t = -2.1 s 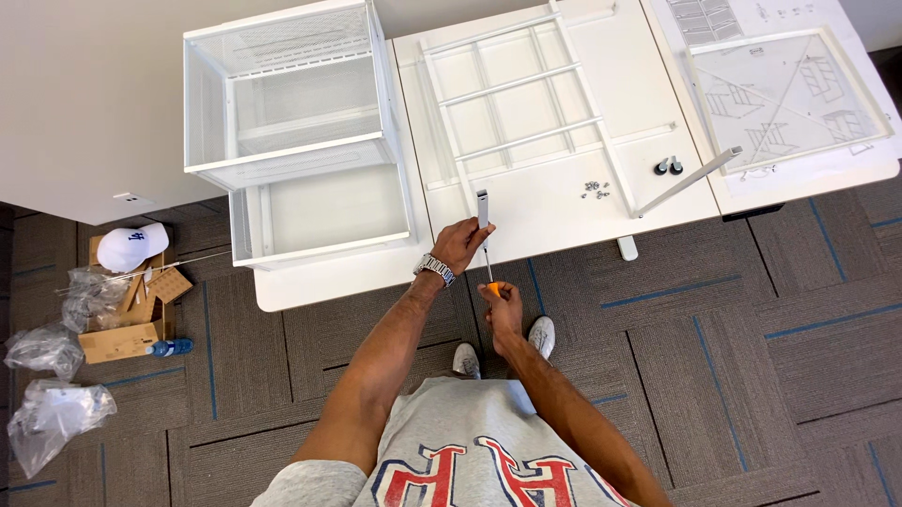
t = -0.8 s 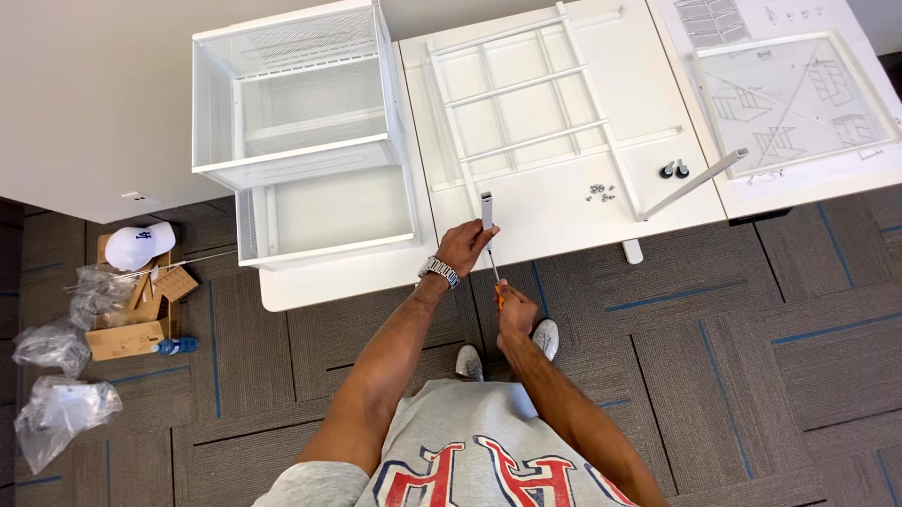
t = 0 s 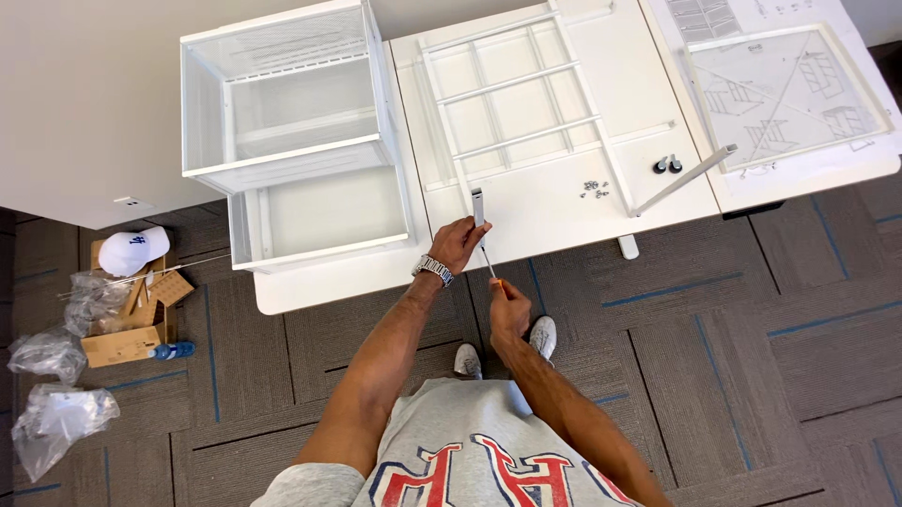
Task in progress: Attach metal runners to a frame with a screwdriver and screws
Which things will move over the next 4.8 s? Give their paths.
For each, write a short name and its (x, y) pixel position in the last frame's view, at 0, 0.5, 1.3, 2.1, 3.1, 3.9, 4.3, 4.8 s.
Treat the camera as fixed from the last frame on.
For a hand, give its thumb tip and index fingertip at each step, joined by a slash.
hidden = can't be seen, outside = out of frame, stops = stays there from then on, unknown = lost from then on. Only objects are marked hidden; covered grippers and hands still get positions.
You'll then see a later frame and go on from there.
orange-handled screwdriver: (493, 277) (491, 280) (493, 283) (491, 280) (489, 275) (488, 281) (515, 288) (715, 202)
right hand: (494, 278)/(501, 281) (500, 275)/(483, 285) (501, 283)/(483, 288) (496, 280)/(488, 285) (489, 274)/(488, 280) (494, 278)/(478, 283) (507, 290)/(514, 290) (677, 196)/(711, 174)

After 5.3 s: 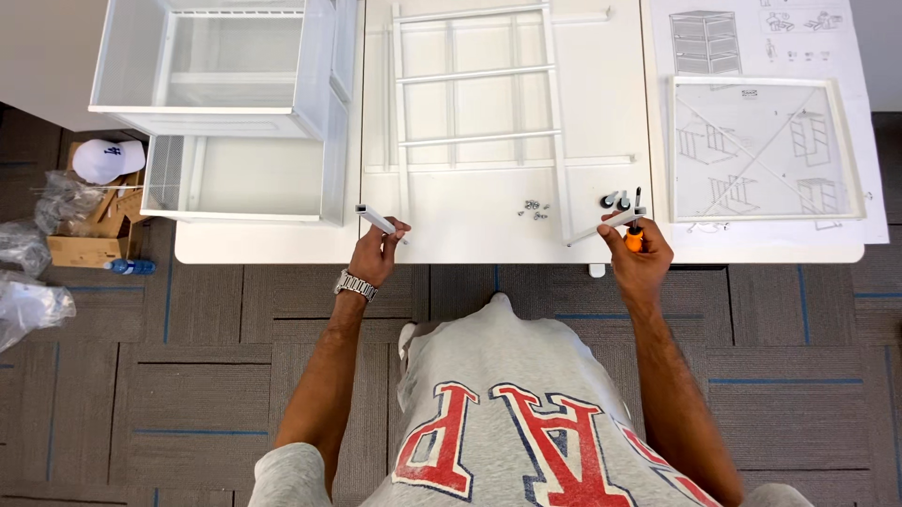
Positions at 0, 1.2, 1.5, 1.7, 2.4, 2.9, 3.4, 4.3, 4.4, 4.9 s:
orange-handled screwdriver: (636, 230) (582, 287) (579, 286) (578, 287) (578, 285) (574, 287) (572, 287) (578, 282) (577, 282) (568, 285)
left hand: (403, 230)/(402, 226) (595, 233)/(589, 227) (596, 231)/(591, 225) stops
right hand: (603, 228)/(617, 221) (576, 290)/(580, 284) (575, 289)/(578, 283) (572, 290)/(576, 284) (574, 288)/(577, 283) (583, 284)/(572, 280) (576, 283)/(562, 283) (572, 281)/(576, 279) (572, 279)/(577, 279) (572, 284)/(560, 282)

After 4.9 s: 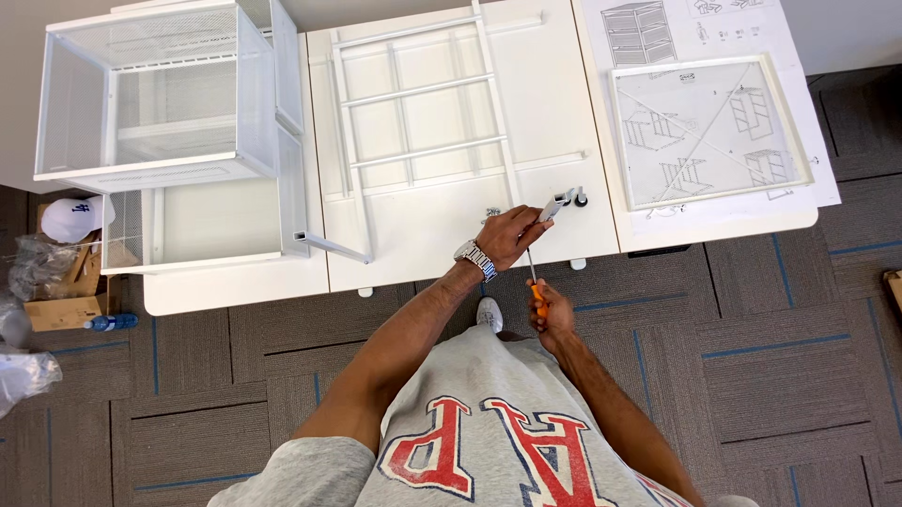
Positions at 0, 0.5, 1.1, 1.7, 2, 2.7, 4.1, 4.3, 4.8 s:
orange-handled screwdriver: (536, 283) (541, 282) (536, 281) (538, 279) (535, 282) (566, 287) (557, 241) stops
left hand: (547, 222)/(545, 216) (547, 222)/(545, 217) (547, 223)/(544, 217) (546, 222)/(544, 216) (546, 223)/(544, 217) (548, 232)/(545, 216) (369, 246)/(361, 237) (366, 245)/(353, 233) (375, 256)/(362, 236)
right hand: (539, 282)/(528, 281) (533, 279)/(538, 279) (541, 278)/(528, 283) (537, 278)/(537, 276) (536, 279)/(532, 277) (556, 281)/(553, 281) (531, 240)/(541, 230) stops

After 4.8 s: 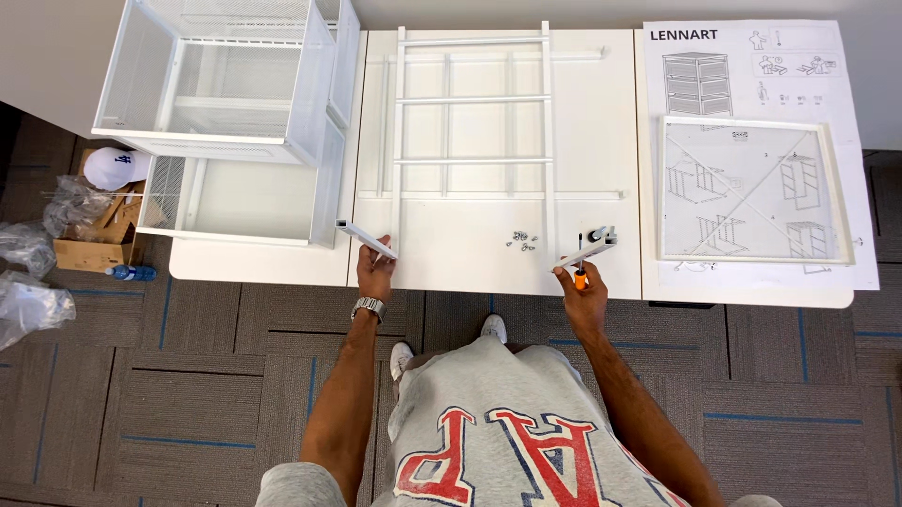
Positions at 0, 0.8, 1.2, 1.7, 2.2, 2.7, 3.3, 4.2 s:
orange-handled screwdriver: (581, 273) (586, 275) (602, 253) (572, 237) (580, 243) (655, 228) (742, 232) (860, 252)
white metal runner frame with two upright bars: (472, 146) (475, 149) (474, 158) (472, 160) (484, 156) (552, 139) (633, 146) (742, 151)
left hand: (393, 258)/(383, 236) (397, 232)/(403, 234) (396, 235)/(407, 237) (396, 239)/(406, 243) (398, 231)/(410, 235) (461, 216)/(472, 221) (534, 222)/(544, 227) (631, 220)/(636, 233)
right hand: (553, 268)/(565, 259) (564, 268)/(573, 258) (588, 263)/(581, 249) (559, 236)/(561, 243) (557, 241)/(566, 247) (630, 226)/(638, 231) (716, 229)/(720, 235) (832, 247)/(835, 255)

